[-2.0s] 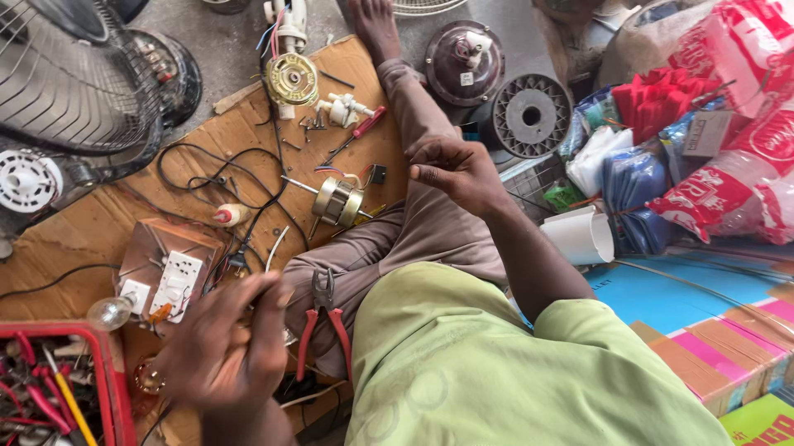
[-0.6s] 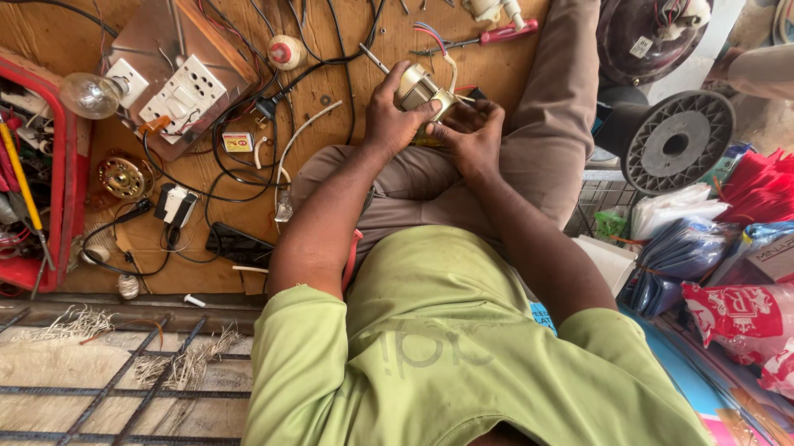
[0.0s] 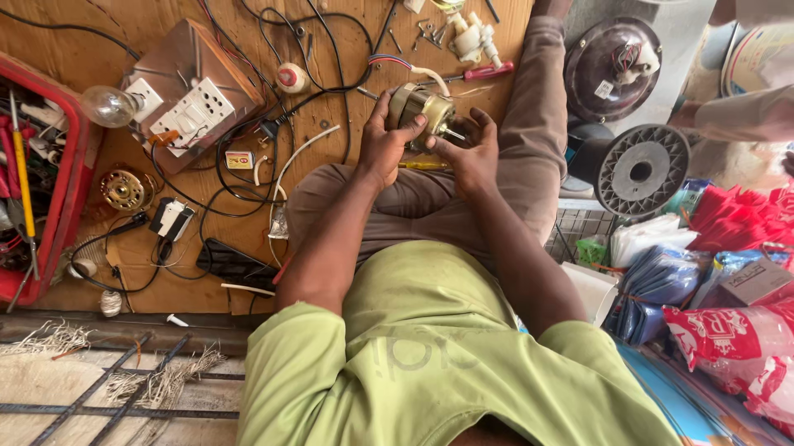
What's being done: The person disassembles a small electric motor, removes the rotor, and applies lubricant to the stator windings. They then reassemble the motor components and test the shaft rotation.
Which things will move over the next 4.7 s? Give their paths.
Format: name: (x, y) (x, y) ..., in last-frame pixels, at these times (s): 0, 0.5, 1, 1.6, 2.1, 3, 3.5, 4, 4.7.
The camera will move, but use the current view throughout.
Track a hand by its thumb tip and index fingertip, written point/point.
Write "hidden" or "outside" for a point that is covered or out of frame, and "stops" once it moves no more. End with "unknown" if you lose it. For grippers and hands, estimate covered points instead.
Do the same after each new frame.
small electric fan motor: (417, 113) (431, 173) (466, 211) (472, 207) (389, 216) (418, 206) (410, 170) (392, 162) (326, 153)
brass motor end cover with pin: (435, 121) (434, 175) (477, 237) (481, 233) (439, 218) (458, 218) (444, 196) (431, 177) (366, 174)
left hand: (425, 117)/(409, 84) (430, 168)/(427, 119) (491, 282)/(429, 152) (501, 261)/(449, 152) (326, 166)/(380, 158) (380, 153)/(416, 151) (368, 134)/(412, 119) (341, 132)/(393, 116) (285, 137)/(301, 100)
right hand: (432, 138)/(464, 108) (472, 181)/(477, 121) (584, 187)/(492, 133) (593, 179)/(494, 133) (496, 187)/(483, 167) (488, 207)/(467, 204) (467, 182)/(461, 185) (574, 166)/(575, 164) (370, 187)/(366, 176)

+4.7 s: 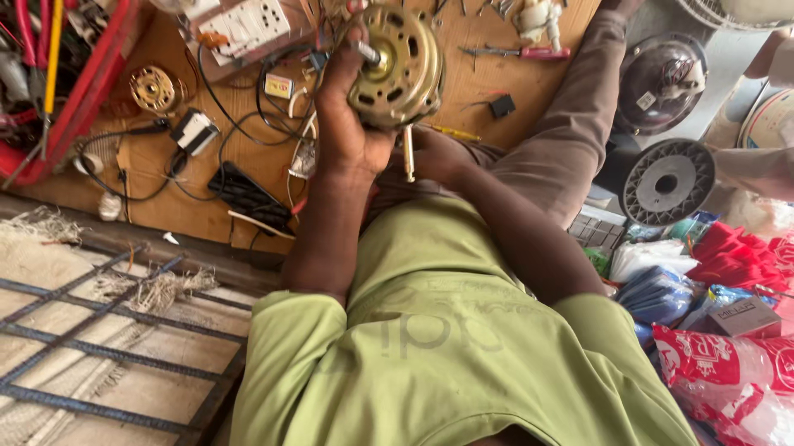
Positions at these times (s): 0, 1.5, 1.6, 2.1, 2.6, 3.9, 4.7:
small electric fan motor: (392, 68) (419, 81) (422, 81) (422, 72) (421, 98) (441, 105) (447, 110)
brass motor end cover with pin: (426, 99) (431, 88) (433, 89) (432, 77) (463, 108) (482, 129) (490, 134)
red-handled pliers: (299, 207) (537, 129) (543, 127) (583, 152) (520, 250) (509, 231) (509, 231)
left hand: (352, 45)/(372, 17) (432, 86)/(407, 37) (433, 83)/(411, 41) (435, 82)/(418, 48) (374, 64)/(413, 56) (386, 63)/(442, 54) (398, 66)/(442, 65)
right hand: (403, 142)/(399, 133) (512, 159)/(526, 112) (501, 170)/(540, 99) (511, 166)/(532, 142) (526, 245)/(521, 229) (529, 151)/(523, 140) (551, 145)/(515, 164)

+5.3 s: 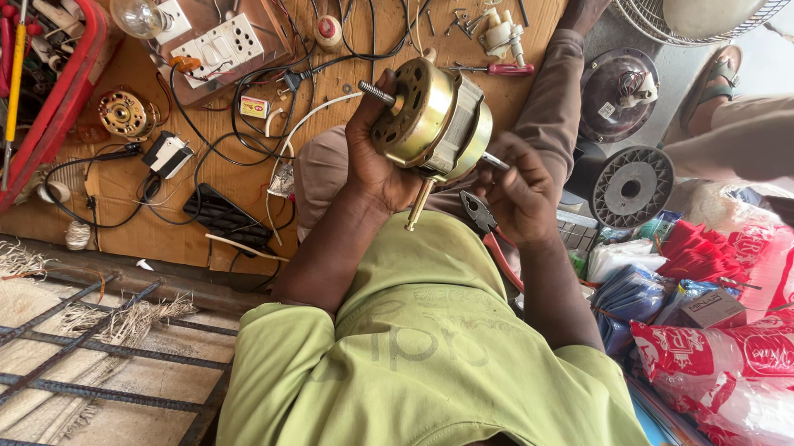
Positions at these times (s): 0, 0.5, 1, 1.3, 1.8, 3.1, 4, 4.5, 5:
small electric fan motor: (429, 120) (443, 128) (444, 131) (438, 123) (424, 116) stops
brass motor end cover with pin: (470, 144) (490, 155) (492, 153) (484, 145) (468, 137) stops
left hand: (380, 79)/(422, 80) (399, 90)/(439, 87) (397, 91)/(441, 92) (387, 82)/(430, 75) (368, 81)/(411, 72) (374, 75)/(424, 67) (372, 78)/(420, 66) stops
right hand: (507, 168)/(500, 155) (517, 160)/(502, 172) (517, 152)/(503, 171) (522, 135)/(513, 186) (515, 151)/(503, 137) (515, 159)/(507, 141) (493, 158)/(493, 142) (517, 128)/(504, 190) (506, 157)/(499, 133)

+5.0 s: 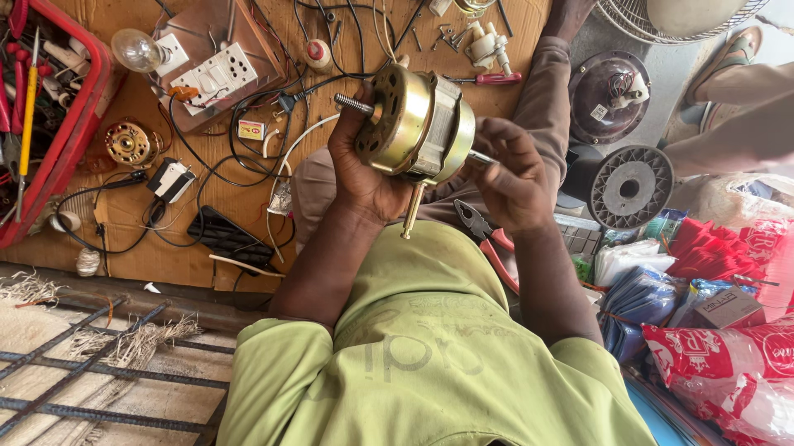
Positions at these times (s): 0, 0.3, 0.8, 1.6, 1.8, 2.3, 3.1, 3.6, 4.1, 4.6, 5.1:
small electric fan motor: (413, 125) (412, 125) (409, 127) (412, 126) (414, 124) (421, 131) (422, 132) (420, 132) (412, 132) (481, 153) (531, 180)
left hand: (355, 92)/(404, 81) (355, 94)/(399, 79) (351, 95)/(400, 80) (356, 90)/(406, 73) (359, 93)/(407, 79) (371, 97)/(414, 90) (374, 97)/(414, 92) (373, 99)/(413, 91) (364, 103)/(406, 97) (465, 144)/(471, 110) (540, 200)/(492, 125)
right hand: (494, 163)/(486, 140) (500, 137)/(477, 176) (499, 155)/(480, 148) (493, 159)/(477, 156) (495, 160)/(480, 157) (496, 162)/(482, 162) (497, 164)/(483, 164) (500, 151)/(487, 179) (484, 164)/(477, 160) (536, 137)/(460, 115) (563, 160)/(494, 104)

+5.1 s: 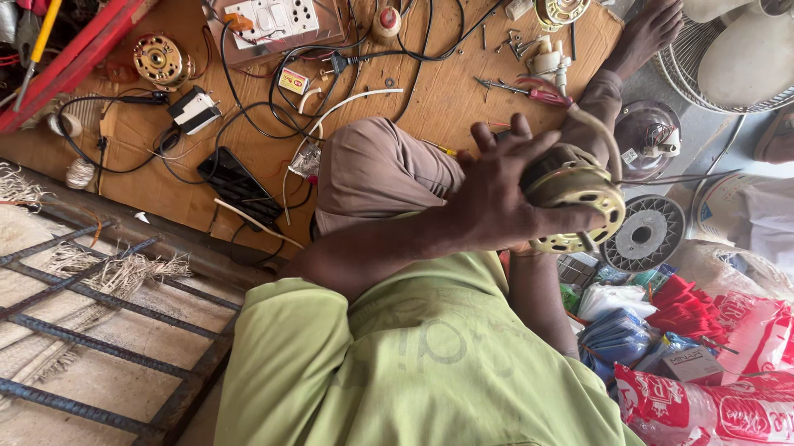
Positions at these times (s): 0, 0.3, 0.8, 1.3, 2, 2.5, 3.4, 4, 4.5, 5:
small electric fan motor: (571, 201) (547, 169) (507, 155) (485, 161) (479, 162) (472, 157) (432, 135) (429, 135) (406, 127) (390, 119)
brass motor end cover with pin: hidden hidden (531, 157) (502, 163) (502, 167) (509, 168) (543, 140) (476, 118) stops
left hand: (582, 222)/(548, 139) (531, 154)/(520, 132) (490, 128)/(514, 130) (476, 132)/(495, 137) (470, 135)/(490, 134) (467, 136)/(492, 129) (403, 105)/(431, 89) (399, 105)/(429, 91) (381, 105)/(399, 93) (349, 94)/(379, 90)
right hand: (605, 190)/(550, 119) (612, 186)/(562, 129) (495, 186)/(528, 125) (465, 197)/(511, 131) (466, 201)/(521, 127) (474, 200)/(525, 137) (586, 131)/(549, 115) (522, 157)/(514, 149) (633, 215)/(631, 200) (690, 250)/(687, 238)

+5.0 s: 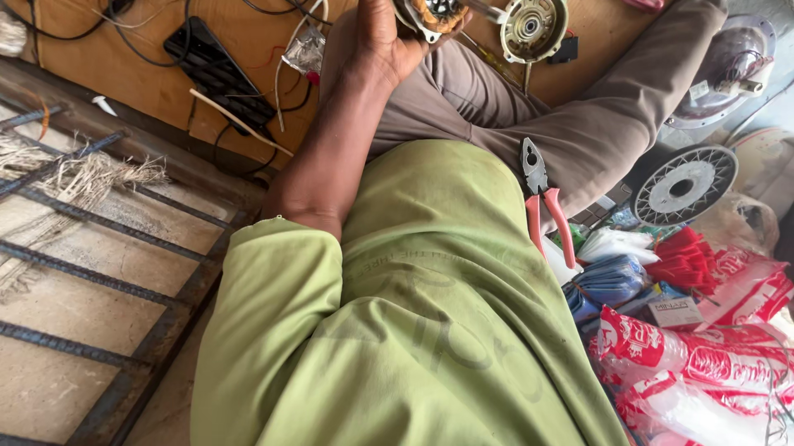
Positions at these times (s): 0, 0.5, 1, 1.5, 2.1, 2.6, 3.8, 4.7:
small electric fan motor: (432, 14) (427, 16) (462, 11) (462, 6) (462, 11) (460, 11) (462, 11) (470, 21)
left hand: outside outside outside outside outside outside outside (484, 22)/outside
right hand: (732, 232)/(730, 218) (716, 196)/(711, 187) (588, 55)/(581, 64) (529, 36)/(532, 50) (531, 26)/(524, 66) (515, 43)/(527, 33) (513, 35)/(520, 15) (495, 60)/(497, 80)

